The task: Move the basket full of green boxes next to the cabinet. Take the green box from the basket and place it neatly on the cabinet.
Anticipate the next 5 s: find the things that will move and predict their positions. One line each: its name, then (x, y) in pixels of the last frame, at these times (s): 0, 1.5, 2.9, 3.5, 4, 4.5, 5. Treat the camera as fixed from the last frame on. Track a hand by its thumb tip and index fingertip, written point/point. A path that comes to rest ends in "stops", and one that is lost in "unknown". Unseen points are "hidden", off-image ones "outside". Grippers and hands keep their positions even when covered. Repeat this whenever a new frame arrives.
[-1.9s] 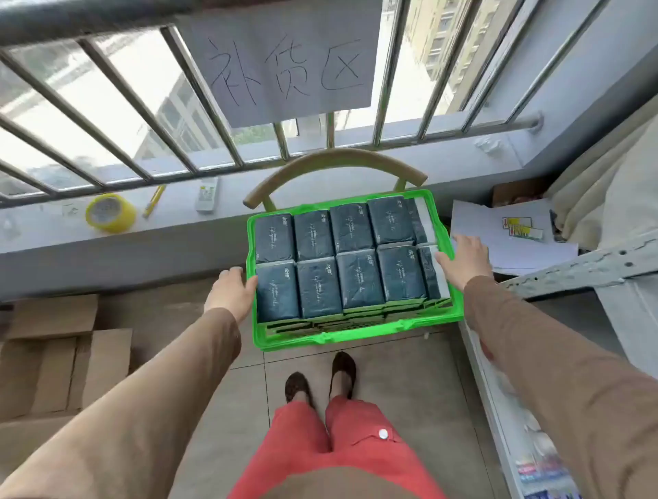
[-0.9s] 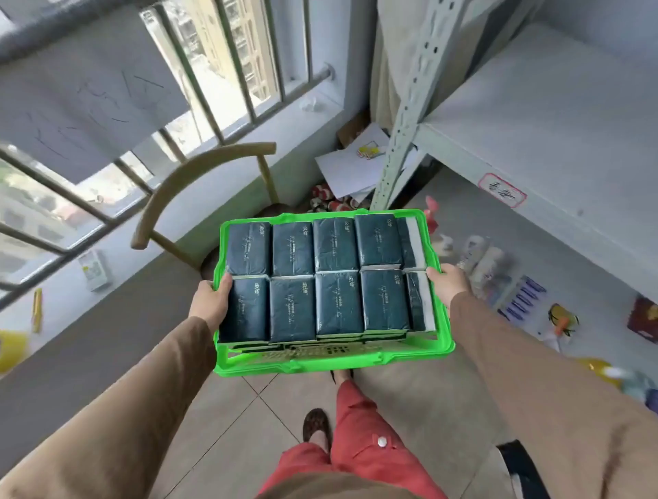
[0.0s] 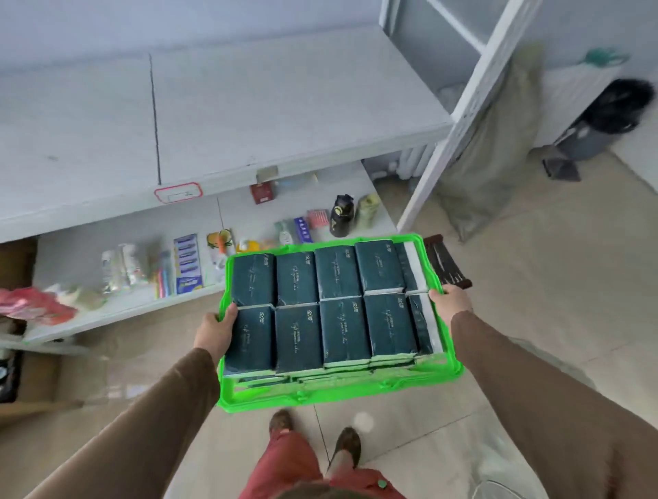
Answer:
green plastic basket: (337, 321) (442, 247) (447, 243) stops
dark green box: (253, 280) (404, 223) (407, 220) (164, 209) outside outside outside
dark green box: (296, 278) (426, 219) (429, 206) (234, 170) (33, 124) outside outside
dark green box: (250, 339) (410, 266) (418, 267) stops
dark green box: (298, 336) (438, 256) hidden (445, 261) stops
dark green box: (337, 272) (444, 216) stops
dark green box: (344, 330) (463, 245) stops
dark green box: (378, 265) (469, 207) stops
dark green box: (390, 324) (488, 236) stops
left hand: (235, 304)/(230, 326) (404, 243)/(383, 255) (398, 225)/(390, 206) (159, 223)/(136, 200) outside outside outside
right hand: (431, 290)/(439, 291) (497, 211)/(504, 206) (430, 209)/(435, 221) (244, 191)/(263, 188) (51, 142)/(83, 135) outside outside

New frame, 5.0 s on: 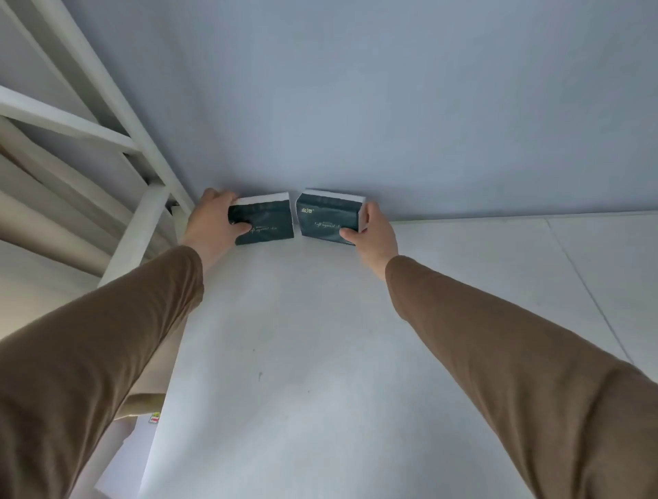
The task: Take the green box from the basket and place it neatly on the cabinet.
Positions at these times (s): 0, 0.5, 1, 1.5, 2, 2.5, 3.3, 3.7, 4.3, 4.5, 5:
dark green box: (262, 218) (261, 213) (253, 208) stops
dark green box: (330, 216) (317, 206) stops
dark green box: outside outside outside outside outside outside outside outside (333, 332) (282, 282) (257, 233)
dark green box: outside outside outside outside outside outside outside outside (462, 318) (382, 273) (320, 231)
left hand: (250, 224)/(238, 202) (252, 229)/(234, 201) (573, 379)/(572, 344) outside outside outside outside outside (315, 349)/(297, 319) (269, 294)/(255, 268) (247, 244)/(237, 216)
right hand: (343, 231)/(363, 225) (348, 230)/(364, 217) outside outside outside outside outside outside (460, 326)/(479, 299) (390, 286)/(410, 266) (335, 242)/(352, 226)

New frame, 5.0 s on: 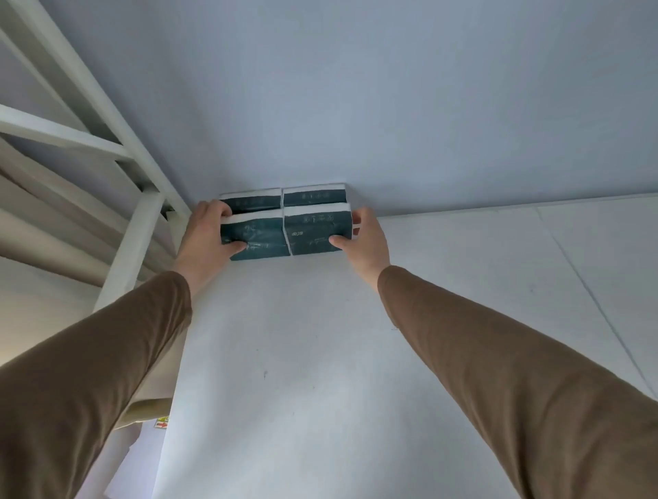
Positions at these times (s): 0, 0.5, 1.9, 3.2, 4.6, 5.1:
dark green box: outside outside outside outside (261, 276) (257, 259)
dark green box: outside outside outside outside (337, 267) (320, 254)
left hand: (245, 246)/(233, 218) (347, 276)/(345, 241) outside outside (250, 286)/(240, 258) (245, 271)/(228, 238)
right hand: (332, 239)/(348, 223) (449, 284)/(461, 257) outside outside (358, 277)/(378, 271) (335, 269)/(355, 250)

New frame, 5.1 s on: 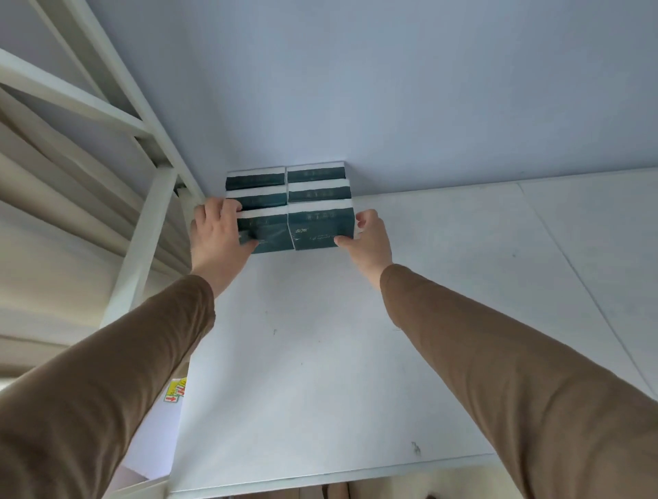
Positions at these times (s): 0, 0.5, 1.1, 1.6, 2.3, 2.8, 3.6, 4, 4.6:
dark green box: outside outside outside outside outside outside outside (447, 404) (267, 270)
dark green box: outside outside outside outside outside outside outside (583, 388) (340, 261)
left hand: (253, 241)/(238, 210) (498, 307)/(498, 278) outside outside outside outside outside (438, 434)/(422, 402) (255, 284)/(246, 259)
right hand: (336, 238)/(354, 222) (568, 334)/(577, 306) outside outside outside outside outside (584, 397)/(616, 384) (359, 275)/(378, 265)

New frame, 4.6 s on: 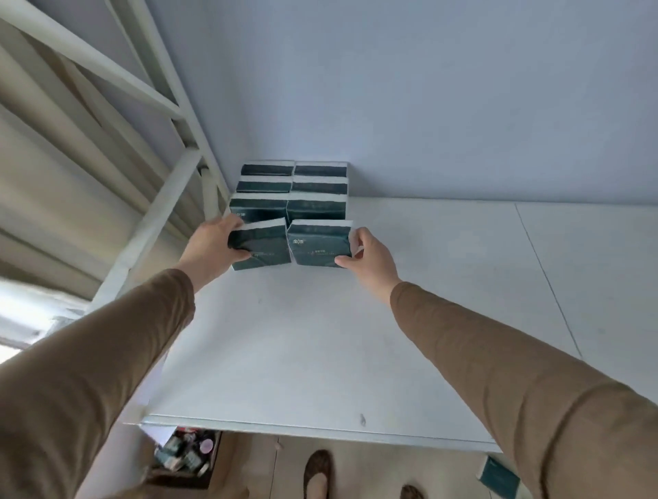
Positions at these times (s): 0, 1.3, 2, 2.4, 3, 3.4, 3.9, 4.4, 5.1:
dark green box: (260, 244) hidden hidden hidden hidden hidden (256, 225) stops
dark green box: (321, 243) hidden hidden hidden hidden hidden (316, 228) stops
dark green box: outside outside outside outside outside outside outside (325, 328) (256, 254)
dark green box: outside outside outside outside outside outside outside (414, 314) (314, 256)
left hand: (248, 254)/(244, 232) outside outside outside outside outside outside (314, 349)/(295, 319) (244, 260)/(233, 231)
right hand: (339, 260)/(357, 253) outside outside outside outside outside outside (432, 336)/(447, 318) (321, 270)/(342, 254)

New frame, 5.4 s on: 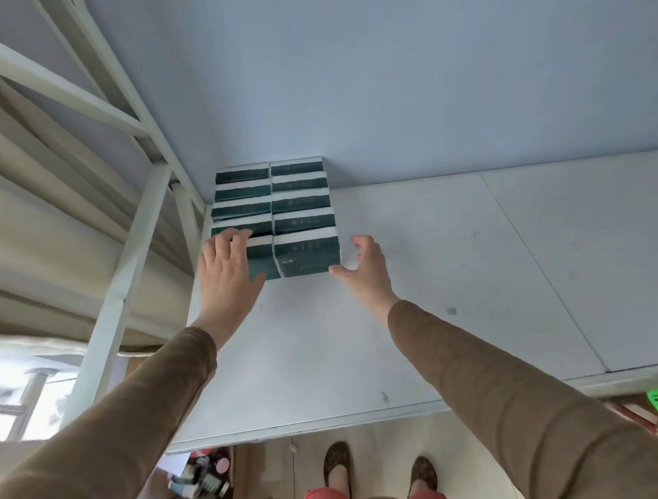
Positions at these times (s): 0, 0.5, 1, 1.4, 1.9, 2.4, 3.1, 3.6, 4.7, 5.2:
dark green box: outside outside outside outside outside outside outside outside (251, 303) (244, 281)
dark green box: outside outside outside outside outside outside outside outside (322, 287) (307, 272)
left hand: (259, 273)/(244, 234) (533, 342)/(540, 302) outside outside outside outside outside outside (244, 320)/(229, 296) (231, 292)/(213, 265)
right hand: (332, 267)/(353, 242) (615, 377)/(635, 352) outside outside outside outside outside outside (351, 300)/(352, 276) (317, 287)/(334, 270)

